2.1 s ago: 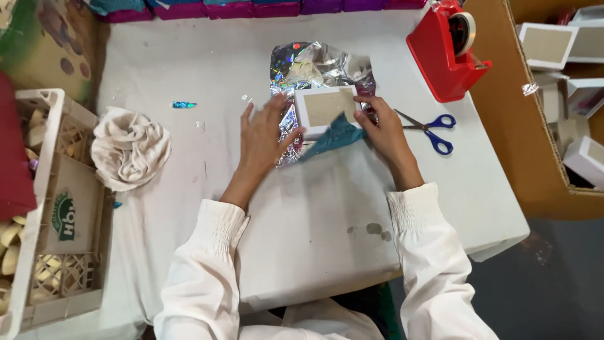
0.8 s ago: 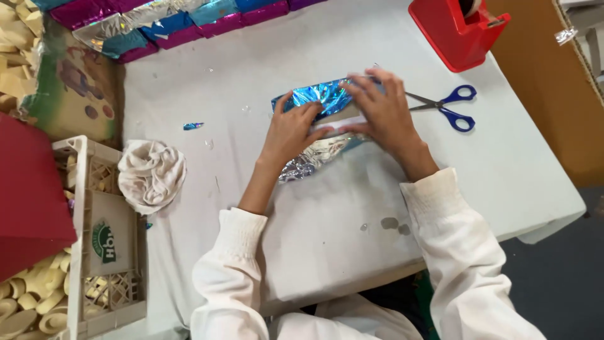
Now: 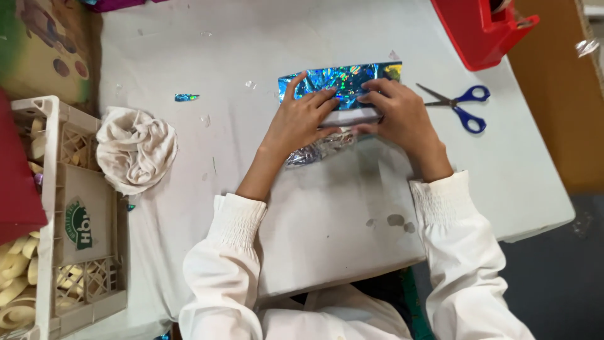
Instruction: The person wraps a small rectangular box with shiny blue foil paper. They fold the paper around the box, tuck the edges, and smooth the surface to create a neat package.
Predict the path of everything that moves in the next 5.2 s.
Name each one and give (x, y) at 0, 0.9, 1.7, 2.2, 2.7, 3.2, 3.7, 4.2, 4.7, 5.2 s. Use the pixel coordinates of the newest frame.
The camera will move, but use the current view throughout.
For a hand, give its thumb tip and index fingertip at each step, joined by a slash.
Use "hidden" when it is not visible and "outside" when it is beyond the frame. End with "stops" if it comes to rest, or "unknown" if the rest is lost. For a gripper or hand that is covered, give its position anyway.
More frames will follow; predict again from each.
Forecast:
small rectangular box: (347, 98) (345, 94) (346, 89) (347, 91) (351, 99) (351, 98) (351, 105) (351, 119) (348, 116) (345, 120)
shiny blue foil paper: (340, 100) (346, 99) (347, 90) (347, 91) (351, 99) (351, 98) (351, 105) (351, 119) (350, 117) (345, 120)
left hand: (340, 130)/(335, 99) (334, 123)/(328, 68) (343, 131)/(335, 98) (331, 115)/(325, 107) (327, 94)/(320, 85) (333, 97)/(324, 53) (340, 109)/(326, 80) (340, 119)/(323, 97) (316, 149)/(295, 115) (311, 181)/(288, 145)
right hand: (356, 127)/(362, 99) (355, 119)/(354, 84) (357, 116)/(357, 89) (359, 113)/(356, 91) (369, 106)/(370, 92) (377, 101)/(374, 95) (373, 102)/(371, 97) (364, 104)/(371, 100) stops

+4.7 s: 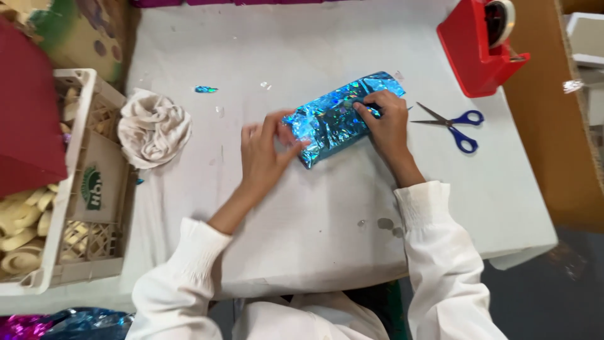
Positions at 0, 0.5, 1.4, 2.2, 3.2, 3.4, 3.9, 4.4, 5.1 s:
left hand: (309, 142)/(291, 110) (304, 173)/(285, 137) (295, 160)/(282, 148) (341, 150)/(341, 134) (340, 148)/(339, 134) (340, 148)/(339, 135) (339, 146)/(339, 134) (340, 149)/(341, 135) (330, 141)/(333, 131)
right hand: (356, 105)/(365, 103) (354, 107)/(363, 105) (357, 108)/(365, 106) (353, 107)/(359, 89) (350, 119)/(336, 100) (350, 119)/(336, 94) (350, 120)/(338, 103) (353, 120)/(343, 97) (353, 117)/(344, 92)

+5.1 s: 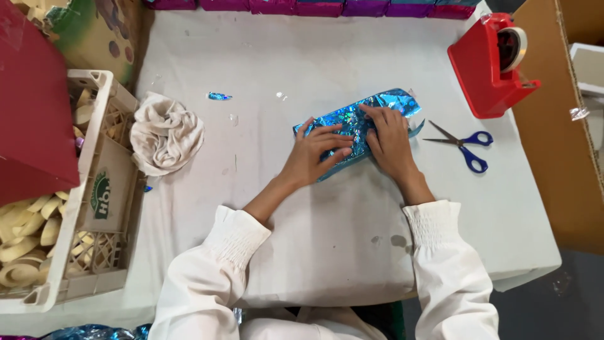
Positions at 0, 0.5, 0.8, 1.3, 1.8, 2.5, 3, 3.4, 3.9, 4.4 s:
left hand: (347, 154)/(350, 145) (322, 127)/(322, 111) (310, 119)/(316, 118) (321, 130)/(302, 126) (315, 124)/(298, 98) (313, 120)/(314, 122) (329, 142)/(328, 129) (318, 133)/(318, 118) (316, 129)/(317, 122) (309, 129)/(316, 121)
right hand: (370, 131)/(362, 107) (373, 130)/(368, 121) (355, 138)/(351, 119) (346, 140)/(350, 110) (378, 128)/(373, 108) (381, 122)/(380, 106) (374, 140)/(369, 118) (384, 128)/(378, 113) (382, 130)/(377, 119) (379, 132)/(377, 121)

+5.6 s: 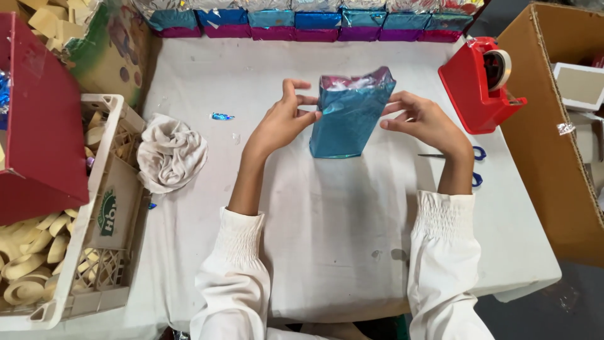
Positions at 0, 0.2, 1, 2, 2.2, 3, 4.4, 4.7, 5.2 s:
left hand: (317, 114)/(305, 89) (321, 119)/(310, 106) (327, 139)/(325, 117) (325, 125)/(320, 119) (334, 130)/(333, 119) (347, 126)/(334, 121) (320, 92)/(317, 87) (322, 105)/(320, 100) (315, 119)/(313, 109)
right hand: (385, 126)/(384, 107) (389, 129)/(391, 116) (384, 131)/(393, 119) (385, 128)/(388, 111) (385, 129)/(385, 110) (373, 135)/(375, 109) (398, 107)/(396, 92) (389, 113)/(386, 91) (391, 117)/(396, 99)

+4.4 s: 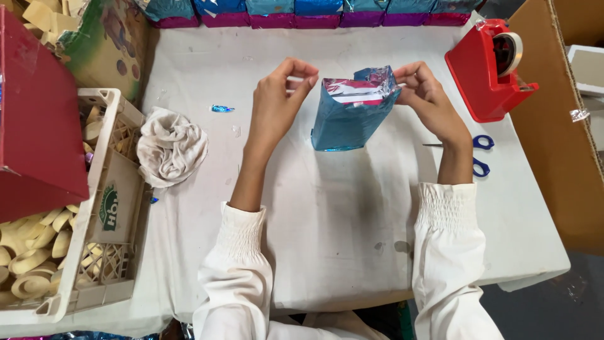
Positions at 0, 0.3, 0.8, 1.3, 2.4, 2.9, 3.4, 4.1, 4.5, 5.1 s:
left hand: (317, 78)/(313, 73) (319, 92)/(316, 87) (312, 106)/(310, 97) (337, 128)/(334, 110) (325, 81)/(320, 84) (329, 91)/(329, 96) (342, 68)/(344, 63) (318, 83)/(313, 79) (328, 111)/(332, 103) (313, 98)/(315, 87)
right hand: (396, 91)/(394, 76) (388, 98)/(384, 75) (389, 102)/(394, 83) (382, 108)/(373, 98) (376, 120)/(373, 112) (378, 122)/(382, 83) (377, 133)/(379, 86) (379, 125)/(392, 87) (379, 124)/(384, 93) (394, 110)/(399, 88)

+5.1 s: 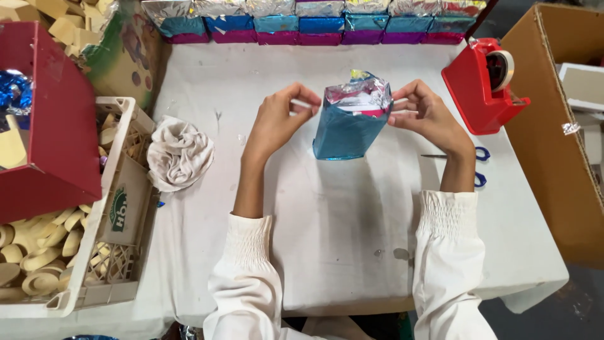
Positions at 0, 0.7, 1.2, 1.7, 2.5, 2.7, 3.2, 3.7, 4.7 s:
small rectangular box: (349, 123) (340, 132) (341, 132) (341, 133) (341, 131) (341, 131) stops
shiny blue foil paper: (349, 123) (340, 129) (341, 129) (341, 130) (341, 131) (341, 131) stops
left hand: (312, 108)/(314, 97) (338, 136)/(335, 121) (335, 120)/(328, 116) (337, 123)/(332, 114) (337, 111)/(319, 89) (337, 112)/(316, 85) (335, 114)/(317, 87) (331, 114)/(310, 87) (331, 112)/(330, 105)
right hand: (390, 121)/(395, 100) (372, 136)/(367, 120) (374, 118)/(371, 115) (370, 127)/(371, 96) (366, 119)/(363, 120) (365, 119)/(363, 117) (364, 119)/(362, 110) (362, 118)/(369, 96) (368, 115)/(363, 105)

